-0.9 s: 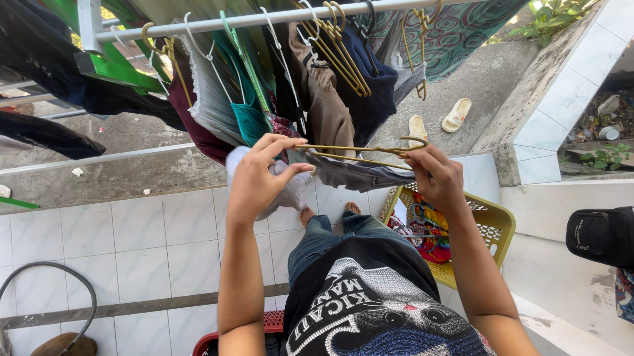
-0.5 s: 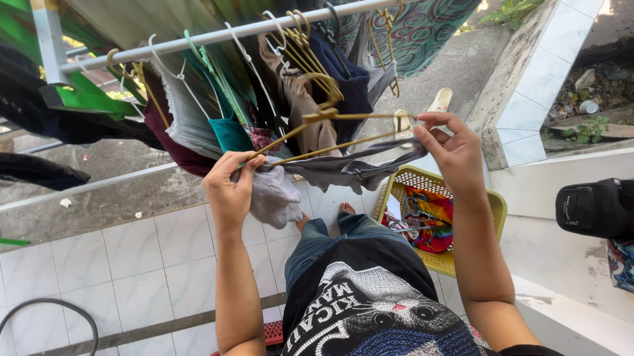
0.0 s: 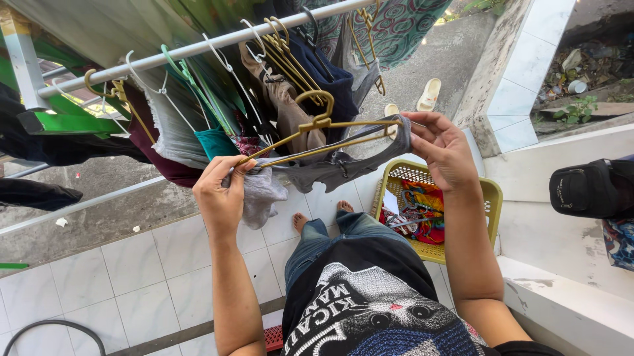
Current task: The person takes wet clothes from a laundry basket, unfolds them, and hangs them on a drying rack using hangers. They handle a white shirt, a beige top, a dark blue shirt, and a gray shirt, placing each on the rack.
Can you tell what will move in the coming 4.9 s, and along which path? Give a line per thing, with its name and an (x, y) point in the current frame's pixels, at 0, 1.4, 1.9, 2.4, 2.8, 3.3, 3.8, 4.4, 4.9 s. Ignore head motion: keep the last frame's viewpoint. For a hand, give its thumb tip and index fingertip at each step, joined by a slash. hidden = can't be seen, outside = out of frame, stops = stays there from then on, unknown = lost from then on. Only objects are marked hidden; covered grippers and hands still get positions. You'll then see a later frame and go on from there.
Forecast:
gold clothes hanger: (323, 134) (345, 135) (429, 122) (468, 55) (403, 22) (389, 34) stops
dark gray underwear: (339, 168) (348, 162) (405, 142) (429, 101) (397, 74) (377, 46) stops
light lavender-gray underwear: (261, 196) (270, 177) (356, 148) (373, 127) (363, 143) (358, 135) (350, 129) (337, 106) (278, 155)
left hand: (250, 160)/(245, 155) (269, 141)/(270, 136) (353, 114)/(360, 107) (363, 90)/(363, 83) (349, 105)/(350, 102) (345, 105)/(344, 96) (340, 155)/(331, 118) (261, 116)/(268, 110) (261, 129)/(261, 122)
right hand: (412, 139)/(412, 117) (416, 146)/(416, 136) (467, 137)/(470, 125) (495, 80)/(494, 75) (414, 43)/(409, 42) (381, 102)/(377, 70) (369, 129)/(361, 116) (396, 96)/(398, 84) (302, 190)/(299, 161)

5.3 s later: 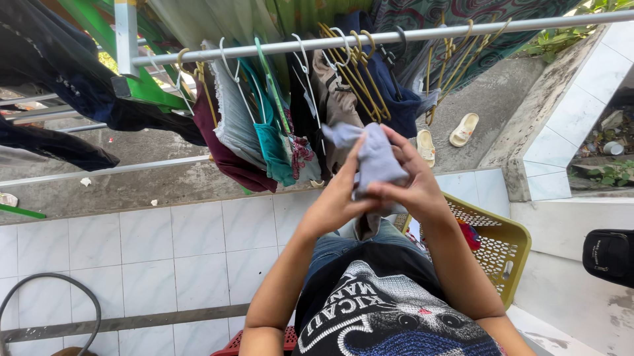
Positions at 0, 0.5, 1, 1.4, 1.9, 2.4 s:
light lavender-gray underwear: (376, 163) (386, 168) (424, 158) (412, 177) (380, 165) (370, 176)
left hand: (377, 201)/(361, 131) (356, 162)/(368, 136) (338, 189)/(356, 158) (374, 203)/(375, 181) (307, 179)/(312, 165) (310, 155)/(311, 148)
right hand: (378, 182)/(387, 135) (415, 167)/(413, 143) (493, 137)/(497, 123) (445, 154)/(459, 118) (448, 161)/(443, 135) (440, 184)/(436, 160)

